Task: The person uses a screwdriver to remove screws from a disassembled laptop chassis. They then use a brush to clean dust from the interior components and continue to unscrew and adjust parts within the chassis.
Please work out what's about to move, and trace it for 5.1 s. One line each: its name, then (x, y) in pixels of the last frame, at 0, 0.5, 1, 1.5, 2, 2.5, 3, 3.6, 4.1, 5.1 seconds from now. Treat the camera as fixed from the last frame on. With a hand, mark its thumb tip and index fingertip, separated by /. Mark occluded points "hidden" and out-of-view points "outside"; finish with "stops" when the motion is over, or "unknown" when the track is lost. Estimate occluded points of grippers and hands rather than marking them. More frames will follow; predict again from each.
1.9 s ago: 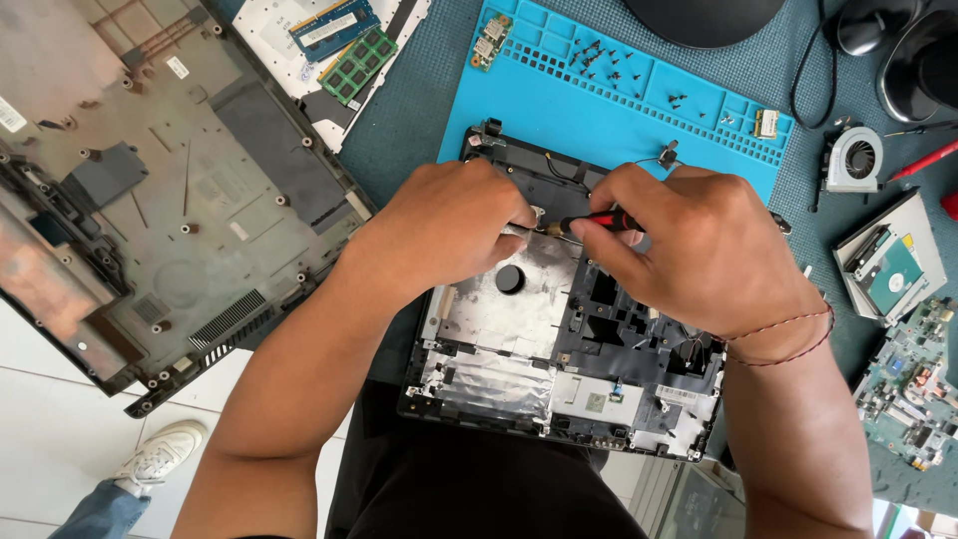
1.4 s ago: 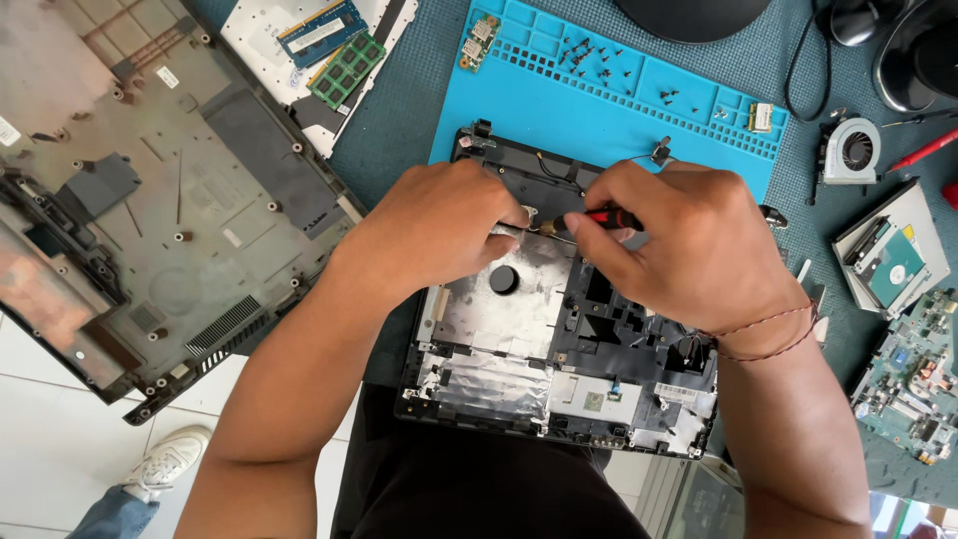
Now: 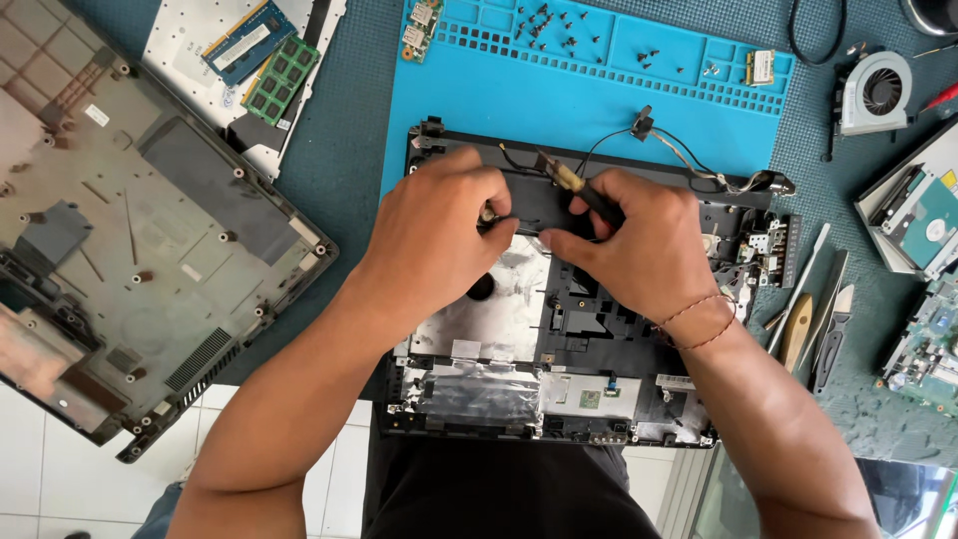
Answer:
black and red screwdriver with yellowish taped shaft: (588, 196) (582, 183) (573, 186) (580, 180) (574, 175) (565, 177) (556, 195) (549, 213) (548, 226) (561, 240)
left hand: (505, 221)/(494, 218) (480, 207)/(485, 207) (491, 228)/(488, 220) (497, 220)/(495, 225) (483, 248)/(475, 256) (477, 257)/(464, 252) (477, 255)/(475, 233) (460, 214)/(451, 233) (460, 206)/(453, 219) (462, 249)/(465, 262)
right hand: (558, 240)/(583, 218) (554, 232)/(574, 209) (537, 227)/(564, 202) (533, 225)/(571, 204) (529, 223)/(568, 198) (526, 228)/(558, 203) (523, 232)/(538, 214) (523, 225)/(522, 225) (514, 234)/(508, 221) (537, 242)/(526, 232)

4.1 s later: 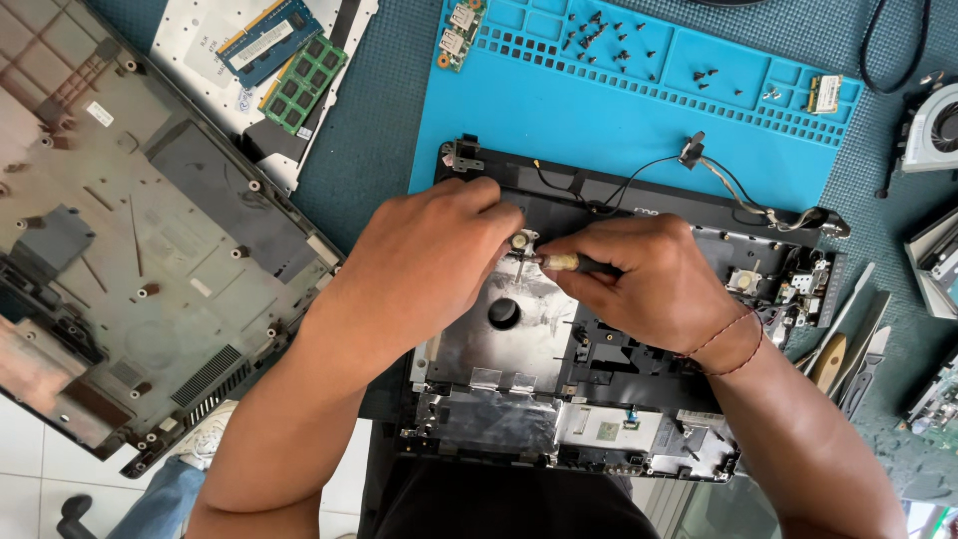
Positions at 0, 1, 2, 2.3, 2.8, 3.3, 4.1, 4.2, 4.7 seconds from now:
black and red screwdriver with yellowish taped shaft: (587, 265) (599, 279) (584, 252) (583, 248) (585, 225) (630, 237) (617, 241) (615, 251) (610, 244)
left hand: (492, 236)/(483, 250) (490, 280)/(494, 296) (516, 286)/(500, 302) (519, 295)/(501, 297) (531, 308)/(531, 270) (545, 272)/(511, 269) (544, 244)/(540, 243) (542, 237)/(540, 241) (547, 253)/(549, 256)
right hand: (548, 270)/(543, 255) (572, 279)/(562, 267) (571, 261)/(579, 249) (568, 255)/(600, 281) (549, 242)/(592, 264) (589, 248)/(596, 256) (603, 251)/(621, 277) (605, 256)/(628, 286) (605, 255)/(609, 264)

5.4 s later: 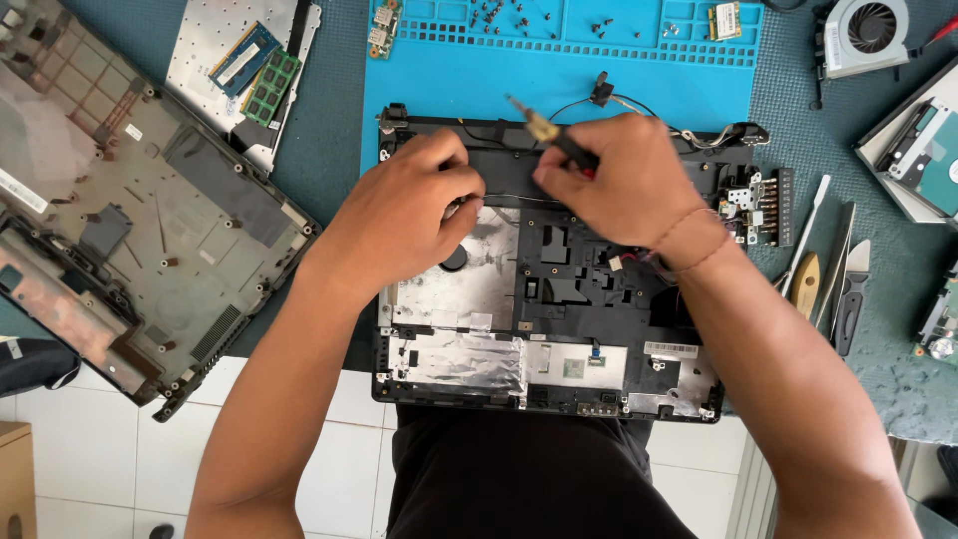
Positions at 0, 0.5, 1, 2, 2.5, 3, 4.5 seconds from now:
black and red screwdriver with yellowish taped shaft: (566, 145) (576, 177) (557, 199) (570, 198) (584, 170) (573, 157) (497, 188)
small silver laptop speaker with wire: (454, 207) (453, 206) (454, 205) hidden hidden (447, 189) (435, 188)
left hand: (471, 197)/(459, 215) (457, 205)/(457, 208) (475, 194)/(461, 208) (507, 206)/(505, 204) (525, 249)/(508, 210) (416, 203)/(424, 196) (441, 239)/(443, 207)
right hand: (543, 179)/(547, 174) (571, 193)/(574, 197) (579, 209)/(576, 184) (577, 205)/(582, 193) (569, 198)/(579, 192) (545, 189)/(548, 178) (486, 204)/(471, 201)

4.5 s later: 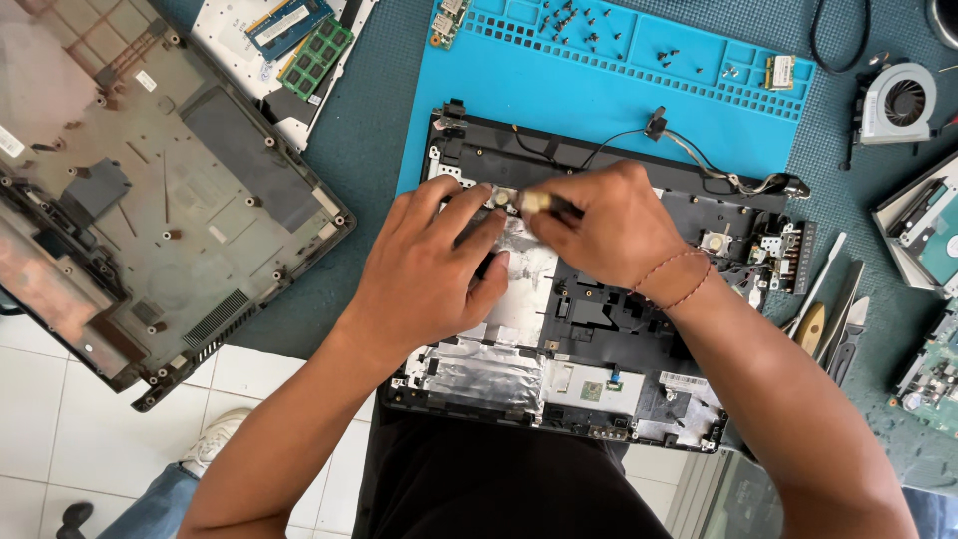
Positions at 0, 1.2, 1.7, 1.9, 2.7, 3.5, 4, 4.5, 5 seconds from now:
black and red screwdriver with yellowish taped shaft: (554, 204) (556, 242) (558, 223) (559, 221) (566, 220) (566, 219) (617, 172) (614, 164) (595, 209)
left hand: (501, 252)/(504, 218) (481, 238)/(496, 213) (484, 235)/(496, 205) (486, 236)/(498, 189) (486, 238)/(506, 215) (501, 241)/(509, 230) (506, 233)/(502, 208) (509, 218)/(502, 198) (507, 219)/(515, 209)
right hand: (539, 219)/(525, 213) (544, 232)/(517, 224) (532, 227)/(509, 213) (538, 222)/(506, 205) (541, 224)/(516, 207) (541, 233)/(522, 211) (607, 189)/(606, 158) (603, 170)/(610, 157) (588, 212)/(582, 212)

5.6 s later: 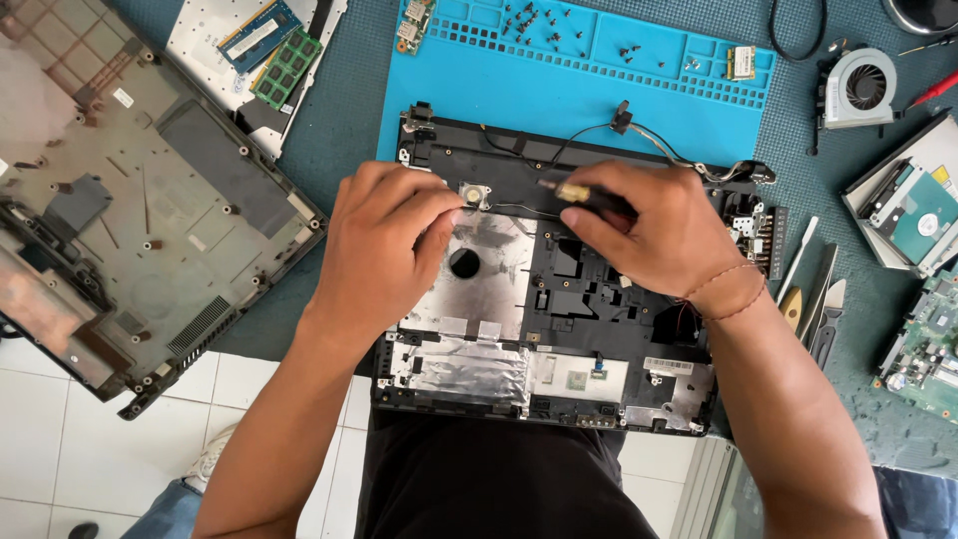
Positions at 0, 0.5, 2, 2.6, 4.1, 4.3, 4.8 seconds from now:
black and red screwdriver with yellowish taped shaft: (597, 199) (562, 182) (520, 163) (529, 142) (466, 163) (442, 167) (441, 166)
left hand: (451, 209)/(457, 215) (516, 178)/(517, 113) (489, 158)/(489, 164) (470, 168)/(473, 155) (430, 194)/(457, 175) stops
right hand: (573, 213)/(564, 186) (560, 193)/(543, 165) (534, 172)/(524, 148) (534, 136)/(579, 97) (441, 175)/(480, 139) (446, 175)/(455, 159) (433, 173)/(429, 155)

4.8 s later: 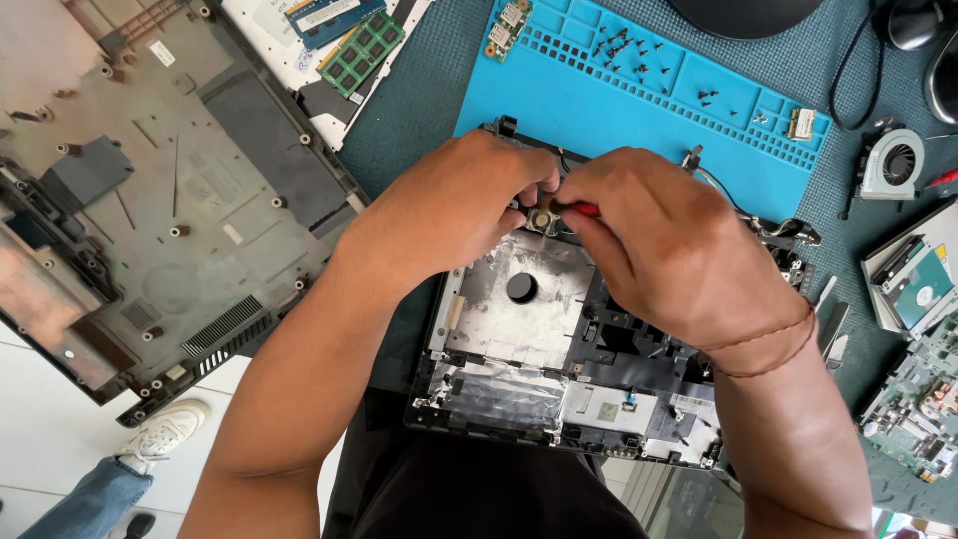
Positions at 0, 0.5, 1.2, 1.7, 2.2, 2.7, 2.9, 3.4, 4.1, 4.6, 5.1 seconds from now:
black and red screwdriver with yellowish taped shaft: (576, 208) (584, 206) (583, 210) (597, 200) (589, 209) (600, 203) (593, 205) (598, 208) (620, 201) (663, 181) (676, 194)
left hand: (511, 216)/(542, 201) (512, 219)/(544, 196) (513, 215)/(542, 194) (519, 217)/(543, 198) (528, 203)/(548, 197) (527, 199)/(552, 180) (527, 199)/(553, 178) (524, 200)/(550, 184) (527, 206)/(553, 190) (587, 192)/(595, 177) (574, 228)/(581, 186)
right hand: (565, 214)/(565, 195) (565, 223)/(584, 188) (590, 215)/(577, 198) (575, 201)/(607, 186) (591, 216)/(584, 194) (578, 203)/(602, 195) (576, 214)/(601, 186) (609, 215)/(599, 197) (616, 203)/(622, 190) (685, 158)/(710, 163) (698, 163)/(727, 175)

